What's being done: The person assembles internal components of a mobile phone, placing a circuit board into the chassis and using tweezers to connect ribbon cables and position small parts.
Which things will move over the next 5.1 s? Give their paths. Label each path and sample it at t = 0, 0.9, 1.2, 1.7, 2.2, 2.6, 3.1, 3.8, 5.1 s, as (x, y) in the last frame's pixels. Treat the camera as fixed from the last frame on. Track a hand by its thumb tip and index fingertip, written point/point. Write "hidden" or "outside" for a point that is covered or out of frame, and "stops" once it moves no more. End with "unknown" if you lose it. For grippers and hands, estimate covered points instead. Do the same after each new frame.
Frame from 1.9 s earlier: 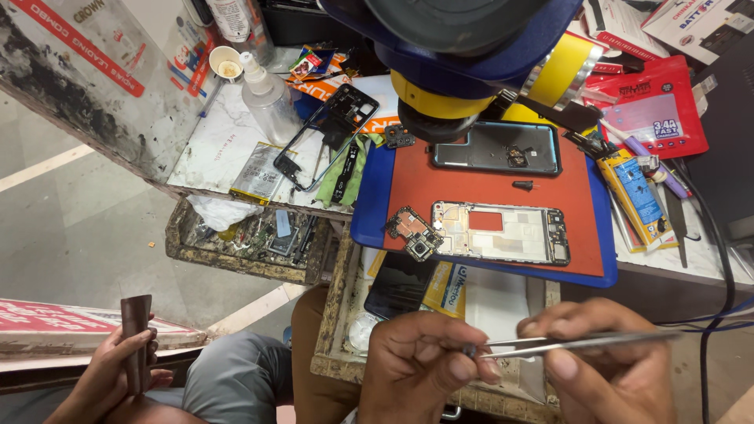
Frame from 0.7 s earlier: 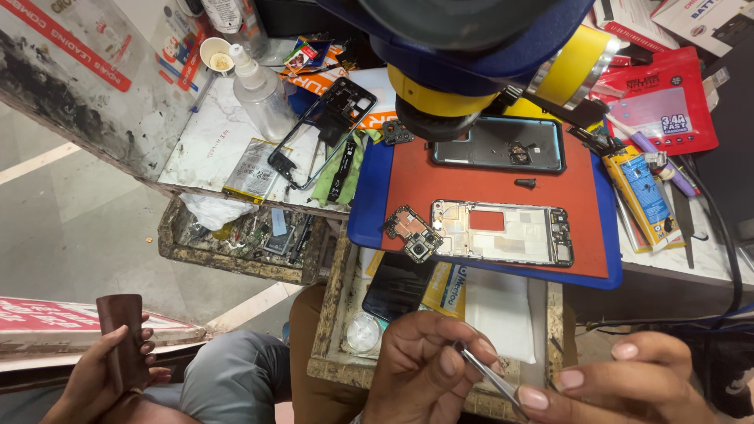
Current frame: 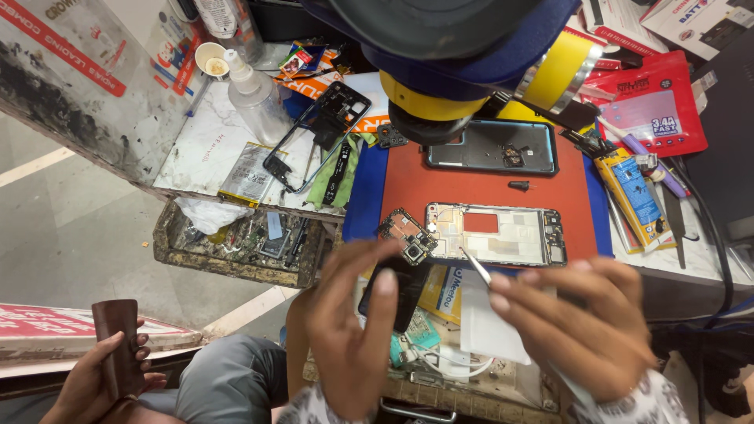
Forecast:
metal tweezers: (492, 283) (476, 248) (477, 248) (479, 248) (508, 239) (506, 237) (516, 235) (515, 238) (522, 236)
tiny black phone component: (461, 247) (438, 204) (440, 206) (435, 202) hidden hidden hidden hidden hidden
left hand: (386, 279)/(390, 251) (426, 230)/(430, 201) (430, 234)/(434, 205) (444, 248)/(429, 211) (442, 240)/(433, 194) (430, 235)/(433, 197) (435, 242)/(433, 205) (429, 239)/(433, 205) (418, 243)/(423, 198)
right hand: (514, 300)/(503, 292) (470, 248)/(456, 230) (471, 247)/(456, 230) (470, 249)/(458, 230) (482, 228)/(485, 213) (482, 231)/(481, 216) (488, 223)/(494, 211) (490, 232)/(488, 214) (496, 230)/(481, 210)

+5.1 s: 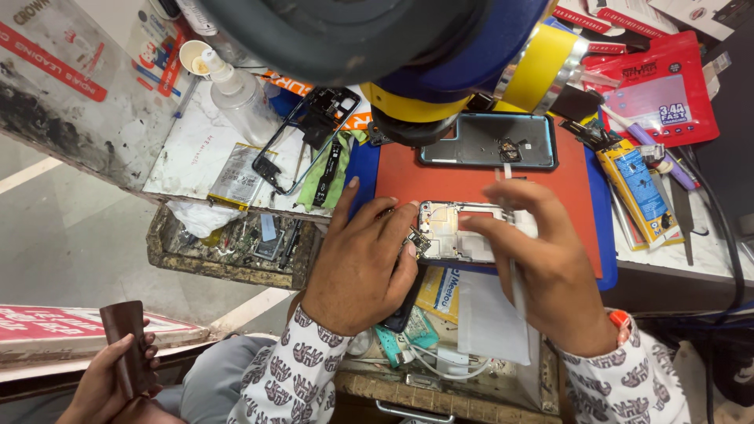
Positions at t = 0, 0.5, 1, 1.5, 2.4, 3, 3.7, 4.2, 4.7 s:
metal tweezers: (514, 245) (473, 224) (473, 222) (471, 223) (479, 211) (486, 203) (572, 234) (513, 298) (480, 334)
left hand: (407, 251)/(412, 205) (414, 245)/(411, 208) (415, 243)/(410, 210) (414, 242)/(411, 206) (413, 244)/(412, 206) (411, 245)/(410, 209) (409, 239)/(410, 198) (398, 274)/(383, 235) (418, 272)/(362, 214)
right hand: (487, 238)/(471, 218) (465, 234)/(430, 211) (464, 233)/(433, 210) (465, 234)/(432, 207) (485, 226)/(424, 208) (480, 215)/(428, 207) (524, 218)/(514, 189) (486, 370)/(474, 347) (472, 356)/(469, 344)

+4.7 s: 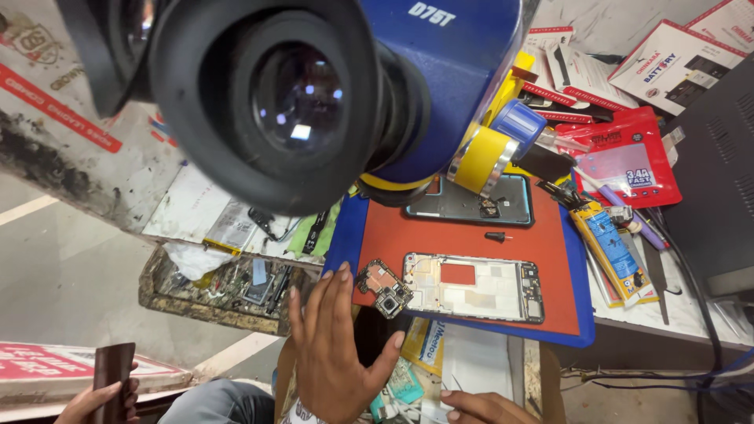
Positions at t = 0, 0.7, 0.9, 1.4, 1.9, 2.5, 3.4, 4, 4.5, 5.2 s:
metal tweezers: (464, 395) (467, 390) (469, 389) (478, 393) (474, 397) (520, 346) (446, 299) (466, 294) (479, 292) (481, 297)
phone circuit board with camera: (385, 289) (385, 289) (385, 289) (385, 289) (384, 288) (379, 302) (378, 313) (394, 305) (414, 299) (415, 302)
left hand: (397, 333)/(344, 276) (396, 337)/(343, 277) (396, 337)/(343, 279) (391, 334)/(348, 276) (401, 318)/(350, 263) (394, 329)/(350, 254) (390, 339)/(346, 248) (403, 330)/(374, 233) (421, 326)/(409, 223) (421, 332)/(413, 222)
right hand: (455, 418)/(452, 405) (460, 422)/(458, 406) (465, 421)/(463, 404) (469, 410)/(469, 399) (470, 412)/(465, 403) (473, 317)/(469, 294) (427, 283)/(414, 267) (444, 281)/(428, 268) (456, 278)/(441, 265) (455, 284)/(438, 269)

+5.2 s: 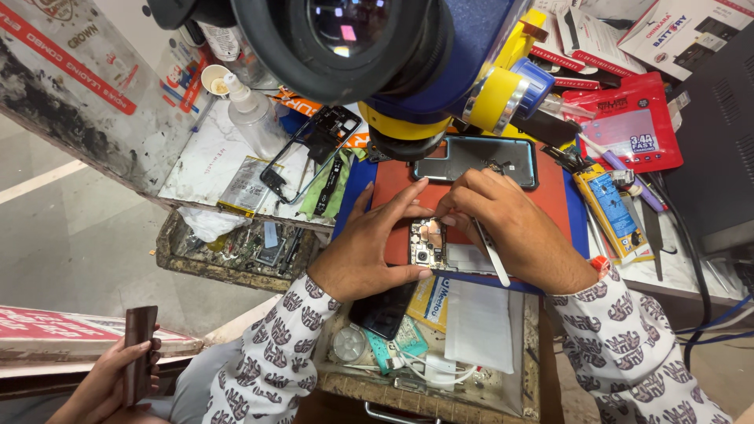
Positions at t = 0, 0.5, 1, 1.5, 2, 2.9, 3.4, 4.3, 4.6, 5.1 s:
metal tweezers: (487, 241) (480, 232) (517, 234) (499, 232) (495, 231) (487, 266) stops
left hand: (430, 279)/(423, 176) (429, 281)/(424, 180) (429, 282)/(423, 181) (430, 284)/(424, 182) (429, 286)/(425, 183) (427, 285)/(417, 215) (424, 290)/(415, 228) stops
right hand: (462, 231)/(447, 216) (463, 229)/(449, 216) (475, 222)/(466, 204) (474, 237)/(463, 218) (467, 238)/(459, 220) (470, 270)/(435, 244) (466, 279)/(434, 246) stops

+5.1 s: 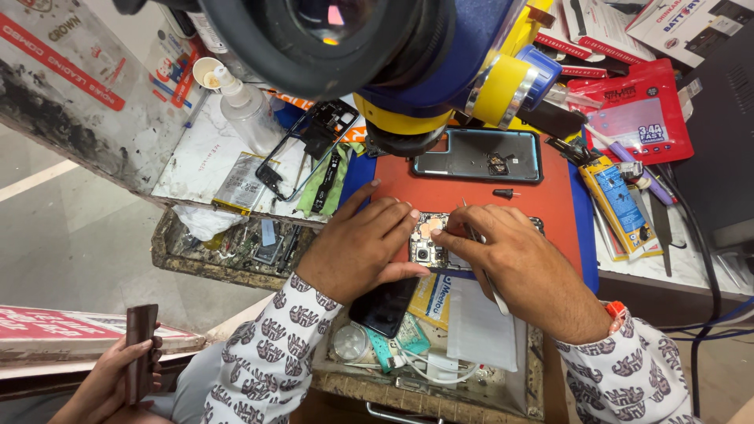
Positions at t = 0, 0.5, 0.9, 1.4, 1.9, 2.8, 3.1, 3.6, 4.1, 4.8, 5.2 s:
metal tweezers: (483, 258) (481, 258) (482, 260) (483, 259) (483, 262) (483, 264) (481, 265) (483, 264) (565, 256) (553, 214) (568, 229)
left hand: (423, 277)/(413, 212) (423, 280)/(414, 211) (430, 283)/(416, 214) (428, 280)/(415, 214) (429, 280)/(410, 205) (423, 281)/(420, 222) (410, 286)/(424, 239) (418, 276)/(413, 247) (418, 274)/(413, 246) (422, 273)/(413, 234) (425, 268)/(420, 206)
right hand: (469, 266)/(433, 236) (469, 269)/(434, 238) (470, 269)/(436, 238) (472, 269)/(436, 236) (470, 268)/(438, 237) (469, 268)/(438, 238) (468, 270)/(437, 240) (470, 269)/(438, 239) (528, 225)/(530, 203) (544, 223)/(560, 221) (444, 261)/(451, 242)

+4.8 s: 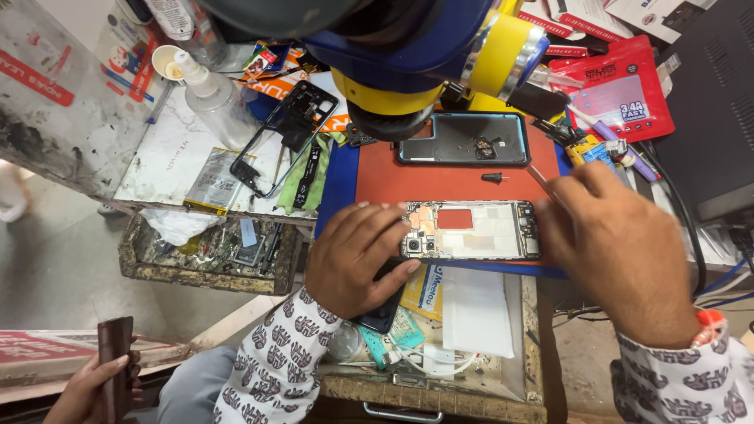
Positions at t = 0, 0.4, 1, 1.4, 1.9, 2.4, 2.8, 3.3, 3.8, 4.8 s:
metal tweezers: (554, 193) (570, 209) stops
left hand: (416, 262)/(405, 222) (419, 258)/(411, 192) (416, 257)/(415, 200) (417, 256)/(417, 201) (420, 262)/(417, 199) (412, 270)/(416, 256) (417, 266)/(424, 253) (422, 270)/(426, 261) (412, 268)/(408, 239) (410, 271)/(407, 234)
right hand: (543, 203)/(560, 200) (439, 250)/(446, 228) (439, 261)/(443, 231) (450, 252)/(447, 230) (442, 272)/(422, 230) (446, 270)/(424, 234) (446, 271)/(430, 238) (447, 272)/(423, 232) stops

